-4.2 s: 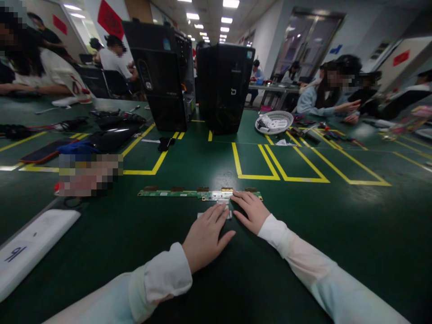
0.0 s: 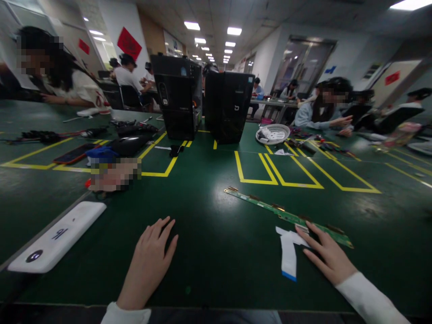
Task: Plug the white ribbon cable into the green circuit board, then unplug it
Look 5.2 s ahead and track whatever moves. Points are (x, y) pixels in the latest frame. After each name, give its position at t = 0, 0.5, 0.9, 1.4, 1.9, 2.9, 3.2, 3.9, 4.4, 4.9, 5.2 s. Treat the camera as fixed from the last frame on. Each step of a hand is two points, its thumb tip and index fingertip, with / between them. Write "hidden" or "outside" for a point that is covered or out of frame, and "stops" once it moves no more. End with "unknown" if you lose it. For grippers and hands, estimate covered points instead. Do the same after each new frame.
long green circuit board: (282, 213) (330, 218) (364, 221) (367, 215) (373, 221) (373, 221) (373, 221) (373, 221) (375, 221) (350, 213) (348, 214)
white ribbon cable with blue tip: (288, 248) (322, 236) (347, 227) (347, 220) (343, 218) (205, 226) (198, 245) (194, 250) stops

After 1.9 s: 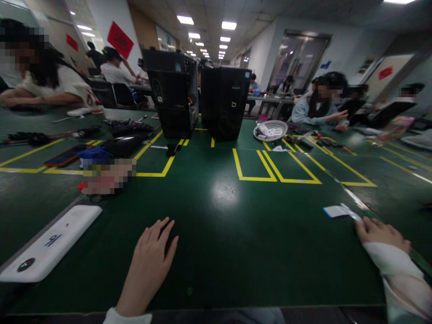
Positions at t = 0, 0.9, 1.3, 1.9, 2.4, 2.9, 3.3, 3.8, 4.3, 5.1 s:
long green circuit board: (369, 212) (369, 212) (369, 212) (369, 212) (372, 214) (348, 207) (346, 208) (334, 199) (315, 197) (285, 194)
white ribbon cable with blue tip: (341, 212) (205, 225) (198, 245) (195, 250) stops
right hand: (356, 217)/(358, 215) (225, 227)/(219, 212) (222, 244)/(211, 226) (237, 219)/(228, 201) (338, 197)/(350, 201) (335, 210)/(342, 207) (368, 232)/(385, 237) (369, 223)/(375, 223) unknown

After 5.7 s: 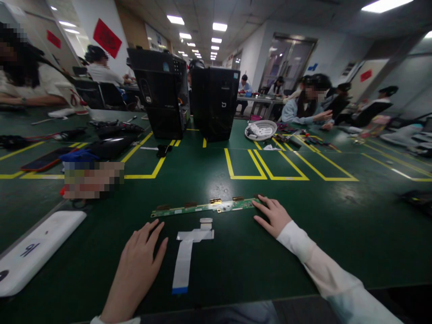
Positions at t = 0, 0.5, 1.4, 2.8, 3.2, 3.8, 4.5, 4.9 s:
long green circuit board: (209, 207) (187, 197) (191, 196) stops
white ribbon cable with blue tip: (185, 250) (185, 250) (204, 233) (214, 216) stops
left hand: (166, 240)/(162, 223) (167, 240)/(162, 223) (198, 249)/(205, 228) (222, 236)/(219, 215) (222, 235)/(220, 214) (221, 233)/(220, 214) (221, 236)/(219, 216) (223, 238)/(218, 214)
right hand: (255, 216)/(252, 202) (223, 211)/(224, 198) (232, 211)/(231, 196) (224, 218)/(220, 203) stops

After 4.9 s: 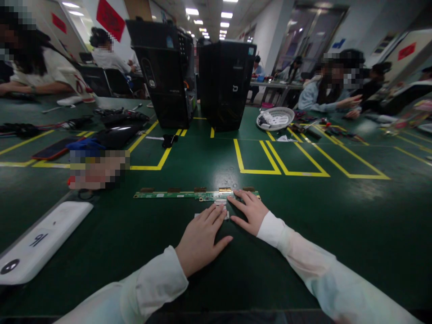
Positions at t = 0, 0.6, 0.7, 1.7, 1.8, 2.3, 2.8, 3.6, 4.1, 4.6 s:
long green circuit board: (197, 194) (198, 194) (198, 195) (197, 195) (197, 196) (198, 196) (197, 197) (335, 222) (351, 214) (367, 205)
white ribbon cable with blue tip: (222, 212) (222, 211) (222, 211) (223, 211) (224, 213) (205, 231) (206, 230) (326, 243) (329, 218) (333, 196)
left hand: (232, 237)/(227, 211) (233, 237)/(227, 210) (233, 236)/(227, 210) (232, 231)/(229, 210) (231, 229)/(229, 209) (187, 233)/(187, 213) (170, 246)/(170, 226) (173, 243)/(169, 223) stops

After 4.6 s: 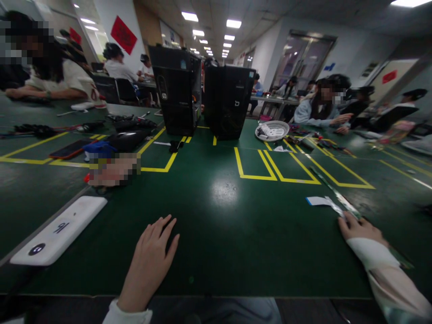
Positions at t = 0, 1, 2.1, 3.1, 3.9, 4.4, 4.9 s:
long green circuit board: (350, 208) (352, 209) (352, 209) (351, 207) (338, 211) (337, 213) (296, 205)
white ribbon cable with blue tip: (323, 202) (315, 204) (185, 246) (185, 250) stops
right hand: (340, 212)/(346, 212) (330, 212)/(329, 209) (210, 241)/(201, 227) (322, 191)/(333, 192) (328, 213)/(336, 209) (375, 236)/(391, 244) unknown

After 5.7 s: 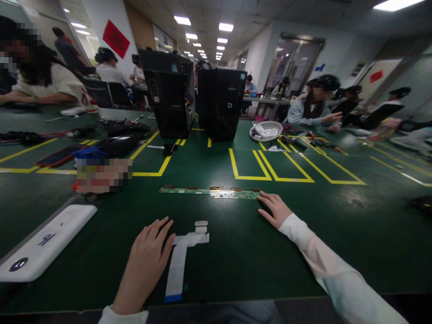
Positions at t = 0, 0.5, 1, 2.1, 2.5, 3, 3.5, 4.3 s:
long green circuit board: (216, 193) (201, 196) (197, 199) stops
white ribbon cable with blue tip: (180, 256) (180, 256) (180, 256) (207, 235) (207, 234) (205, 232) stops
left hand: (175, 237)/(172, 221) (174, 237)/(172, 221) (176, 238)/(176, 221) (223, 233)/(225, 217) (222, 231)/(225, 215) (220, 228)/(225, 214) (218, 224)/(222, 208) (166, 242)/(164, 226)
right hand: (259, 209)/(256, 198) (232, 207)/(230, 197) (225, 218)/(223, 203) (228, 218)/(223, 204) (228, 218)/(223, 204) (229, 219)/(223, 204) (228, 218)/(223, 203) (224, 224)/(217, 209)

